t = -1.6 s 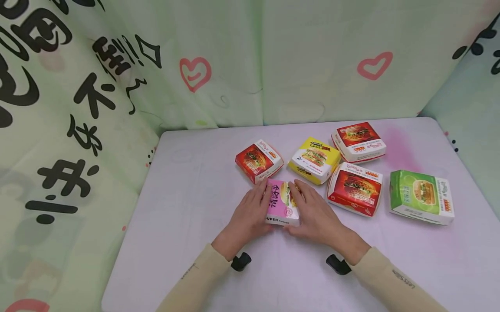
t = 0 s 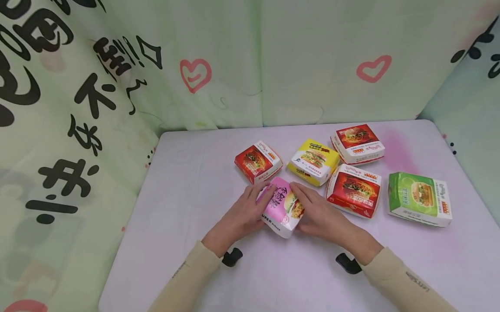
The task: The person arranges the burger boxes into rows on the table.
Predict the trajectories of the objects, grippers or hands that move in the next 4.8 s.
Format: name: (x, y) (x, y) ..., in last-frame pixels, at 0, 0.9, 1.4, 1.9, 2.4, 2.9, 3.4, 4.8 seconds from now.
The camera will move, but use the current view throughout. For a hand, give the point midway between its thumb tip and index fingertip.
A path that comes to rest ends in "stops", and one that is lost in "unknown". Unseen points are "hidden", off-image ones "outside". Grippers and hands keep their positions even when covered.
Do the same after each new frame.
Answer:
pink burger box: (281, 207) (279, 202) (280, 206) (278, 206) (274, 207) (269, 207) (264, 208) (258, 207)
left hand: (278, 204) (282, 205) (283, 209) (282, 208) (278, 208) (274, 208) (269, 209) (266, 211)
right hand: (297, 206) (294, 205) (292, 207) (287, 207) (283, 208) (278, 209) (273, 209) unknown

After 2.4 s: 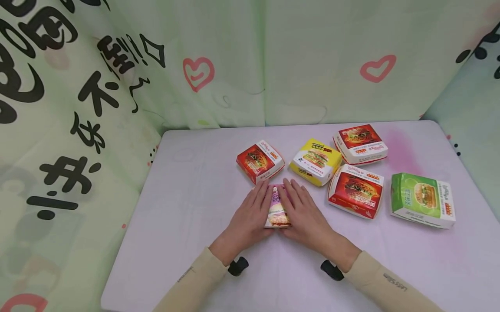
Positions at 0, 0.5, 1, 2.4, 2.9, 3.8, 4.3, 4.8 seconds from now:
pink burger box: (275, 206) (270, 206) (265, 207) (259, 206) stops
left hand: (280, 207) (275, 207) (271, 208) (267, 210) (267, 210) (278, 209) (280, 210) (307, 201)

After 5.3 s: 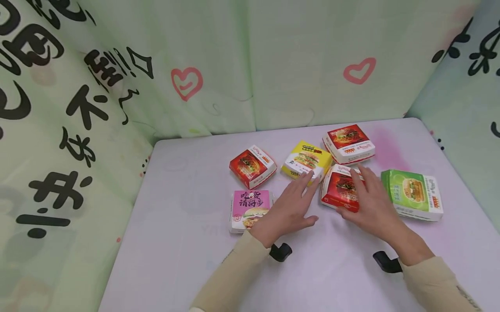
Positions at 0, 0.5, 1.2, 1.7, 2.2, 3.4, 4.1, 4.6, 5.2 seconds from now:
red and white burger box: (346, 189) (346, 189) (347, 189) (343, 191) (332, 197) (320, 201) (317, 200) (317, 200) (318, 205)
left hand: (323, 198) (335, 195) unknown
right hand: (349, 190) (353, 191) (354, 194) (351, 194) (341, 199) (332, 204) (329, 204) stops

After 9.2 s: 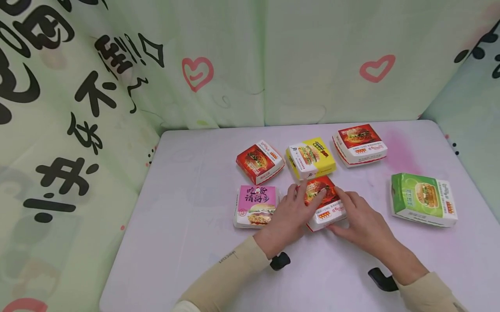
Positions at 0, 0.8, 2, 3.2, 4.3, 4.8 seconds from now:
red and white burger box: (321, 203) (319, 206) (307, 206) (303, 208) stops
left hand: (322, 207) (324, 211) (309, 210) (304, 211) (340, 194) (360, 193)
right hand: (338, 208) (329, 210) (314, 209) (310, 212) (372, 185) (399, 185)

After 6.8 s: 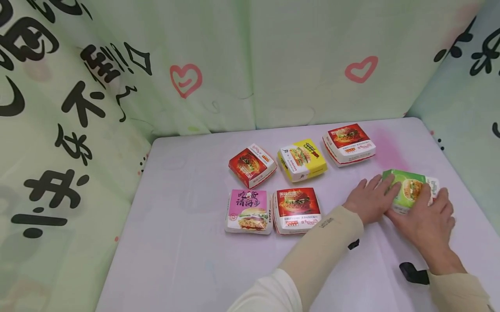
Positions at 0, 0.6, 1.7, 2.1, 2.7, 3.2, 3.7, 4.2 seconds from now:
green burger box: (409, 193) (399, 191) (372, 190) (369, 188) (369, 186) (366, 187) (363, 195) (361, 199)
left hand: (396, 195) (389, 192) (366, 191) (362, 191) (365, 190) (361, 186) (358, 193) (357, 196)
right hand: (408, 195) (402, 194) (377, 194) (375, 193) (380, 192) (377, 195) (371, 200) (370, 202)

